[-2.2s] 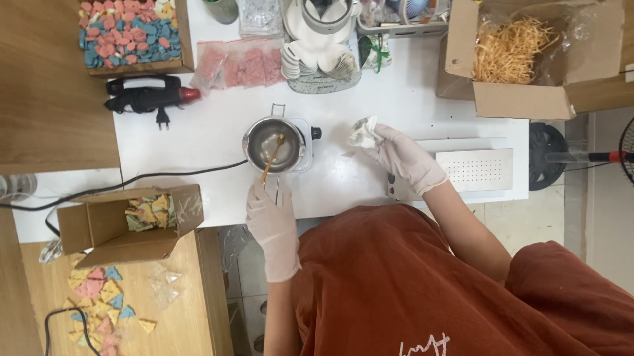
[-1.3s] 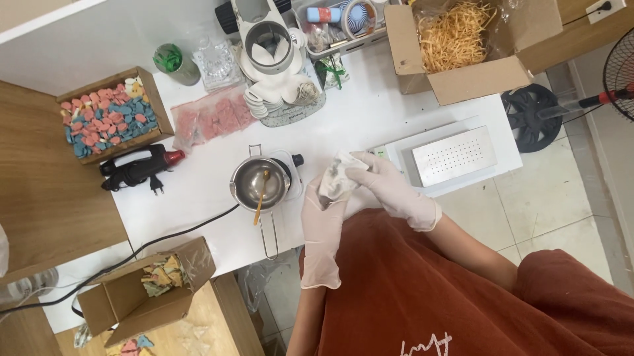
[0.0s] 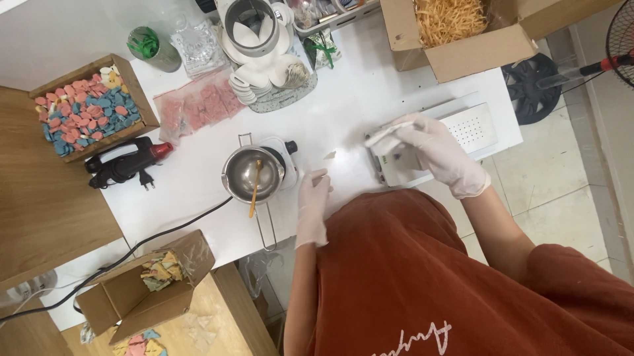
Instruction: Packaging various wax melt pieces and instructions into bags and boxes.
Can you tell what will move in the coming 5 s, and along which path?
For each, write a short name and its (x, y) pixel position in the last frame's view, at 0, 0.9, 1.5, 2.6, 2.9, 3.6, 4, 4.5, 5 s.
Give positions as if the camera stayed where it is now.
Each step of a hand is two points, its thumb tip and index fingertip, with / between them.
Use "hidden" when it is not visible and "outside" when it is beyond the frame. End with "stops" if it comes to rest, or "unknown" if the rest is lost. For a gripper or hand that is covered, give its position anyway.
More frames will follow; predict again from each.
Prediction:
crumpled white tissue: (386, 138) (383, 127) (331, 138) (327, 146) (336, 153) (338, 148) (346, 133) (340, 143) (344, 145)
small white wax piece: (330, 155) (326, 149) (322, 142) hidden hidden (327, 141) (323, 141) (326, 141) (330, 142)
left hand: (329, 179)/(327, 171) (334, 145)/(329, 138) (312, 148)/(307, 139) (318, 154)/(311, 143) (328, 156)/(322, 143) (329, 153)/(323, 143) (320, 150)/(320, 138) (324, 152)/(324, 139) (316, 154)/(331, 140)
right hand: (395, 136)/(387, 134) (392, 114)/(388, 114) (344, 135)/(345, 132) (343, 152)/(329, 149) (340, 154)/(339, 150) (341, 144)/(335, 143) (363, 129)/(357, 137) (338, 154)/(337, 144) (343, 147)/(342, 148)

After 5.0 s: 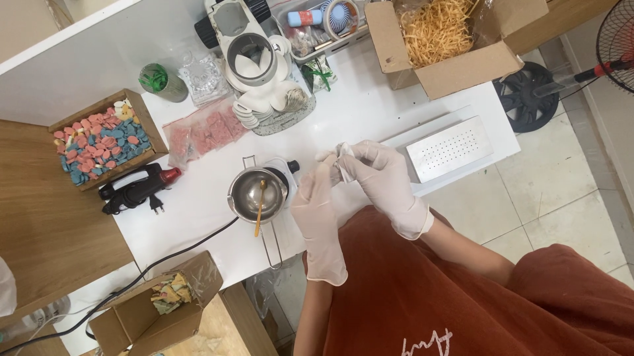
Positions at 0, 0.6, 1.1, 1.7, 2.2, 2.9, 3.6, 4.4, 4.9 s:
crumpled white tissue: (344, 160) (349, 141) (345, 161) (334, 146) (337, 150) (335, 141) (331, 153) (334, 149) (341, 143)
small white wax piece: (330, 158) (318, 160) (330, 158) (312, 155) (325, 159) (315, 158) (324, 168) (327, 165) (331, 169)
left hand: (316, 170)/(331, 156) (319, 170)/(316, 162) (328, 168)/(326, 161) (310, 166)/(307, 160) (323, 167)/(325, 158) (316, 165)/(310, 149) (329, 172)/(315, 176) (341, 176)/(325, 179) (339, 172)/(325, 180)
right hand: (343, 162)/(342, 163) (363, 140)/(358, 148) (342, 168)/(339, 164) (353, 145)/(347, 155) (334, 168)/(333, 161) (346, 153)/(340, 142) (331, 166)/(328, 167) (337, 161)/(331, 150) (345, 146)/(338, 154)

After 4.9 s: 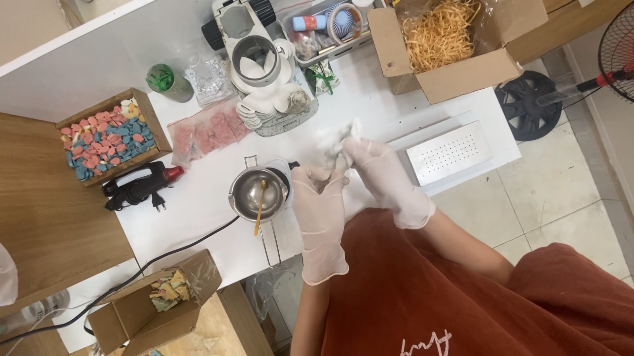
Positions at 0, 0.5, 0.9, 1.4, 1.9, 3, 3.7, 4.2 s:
crumpled white tissue: (342, 143) (348, 143) (345, 146) (346, 149) (356, 154) (346, 157) (353, 148) (355, 157)
small white wax piece: (332, 168) (333, 161) (336, 165) (336, 170) (336, 173) hidden (325, 186) (320, 192)
left hand: (339, 172)/(326, 180) (336, 177)/(322, 163) (339, 175)/(334, 165) (329, 174)/(330, 166) (328, 176)/(333, 169) (331, 183)/(338, 176) (327, 200)/(322, 195) (317, 208)/(312, 198)
right hand: (346, 146)/(339, 154) (352, 155)/(342, 150) (350, 151)/(345, 154) (349, 162)/(342, 157) (362, 167)/(358, 168) (345, 168)/(348, 168) (358, 150)/(351, 163) (365, 151)/(350, 153)

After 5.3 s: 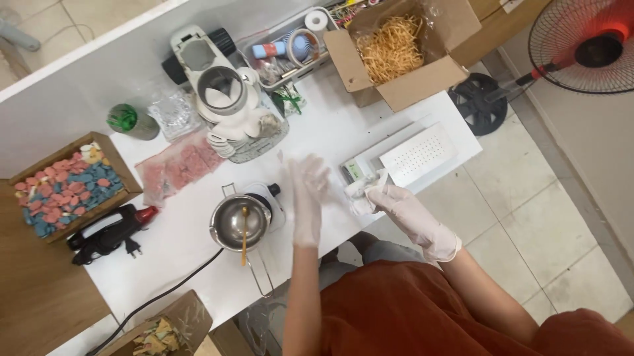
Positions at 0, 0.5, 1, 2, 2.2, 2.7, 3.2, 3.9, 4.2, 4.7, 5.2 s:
crumpled white tissue: (367, 192) (319, 192) (318, 193) (332, 203) (341, 208) (329, 212) hidden hidden hidden hidden hidden
left hand: (296, 164)/(310, 158) (302, 202)/(303, 195) (304, 199)/(305, 189) (314, 211)/(320, 208) (325, 222)/(333, 215) (327, 223)/(327, 221) (312, 226)/(313, 219) (356, 191)/(345, 186) (395, 190)/(378, 178) (409, 205)/(389, 209) (396, 228)/(407, 220)
right hand: (374, 191)/(362, 194) (324, 192)/(318, 178) (323, 176)/(311, 172) (354, 201)/(349, 209) (360, 205)/(360, 214) (329, 209)/(328, 209) (291, 192)/(294, 184) (311, 132)/(290, 132) (360, 105)/(341, 82) (414, 111)/(388, 72) (420, 112)/(371, 102)

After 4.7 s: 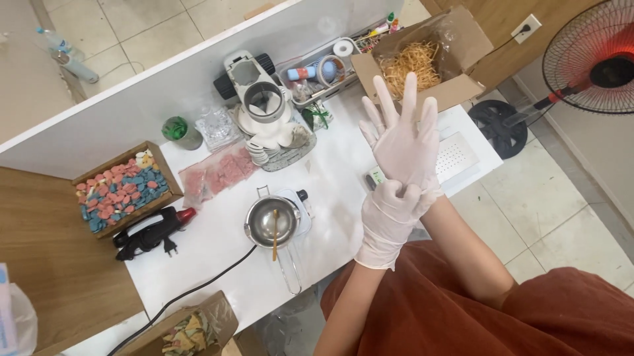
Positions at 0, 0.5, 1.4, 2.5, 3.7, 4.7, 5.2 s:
leaf-patterned gift box: (317, 117) (317, 117) (317, 117) (335, 147) (342, 168) (351, 180) (295, 209)
green ribbon: (320, 116) (320, 116) (320, 116) (339, 142) (346, 165) (357, 165) (366, 66)
left hand: (430, 194)/(411, 198) (418, 216)/(429, 207) (247, 142)/(234, 128) (365, 144)/(318, 111) (353, 164)/(323, 143) (365, 174)/(348, 143) (303, 206)/(282, 183)
right hand: (433, 101)/(407, 72) (437, 102)/(392, 97) (328, 241)/(330, 235) (355, 113)/(353, 104) (357, 113)/(355, 107) (362, 139)/(361, 133) (364, 42)/(369, 36)

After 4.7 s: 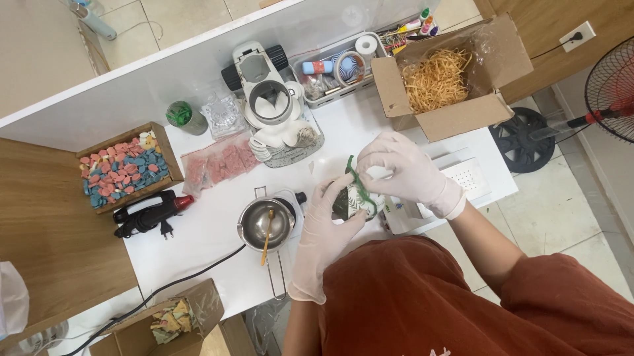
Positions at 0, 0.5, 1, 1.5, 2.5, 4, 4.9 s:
leaf-patterned gift box: (352, 200) (283, 218) (216, 228) (194, 220) (194, 217) (321, 213) (333, 212)
green ribbon: (360, 186) (371, 86) (187, 119) (152, 113) (176, 120) hidden hidden
left hand: (362, 213)/(349, 177) (296, 230)/(278, 202) (228, 237)/(203, 216) (210, 230)/(192, 214) (211, 228)/(194, 212) (324, 237)/(303, 196) (287, 211)/(293, 190)
right hand: (364, 178)/(364, 173) (381, 80)/(387, 76) (165, 85)/(167, 82) (148, 93)/(149, 90) (183, 134)/(191, 132) (354, 180)/(352, 180) (376, 198)/(363, 185)

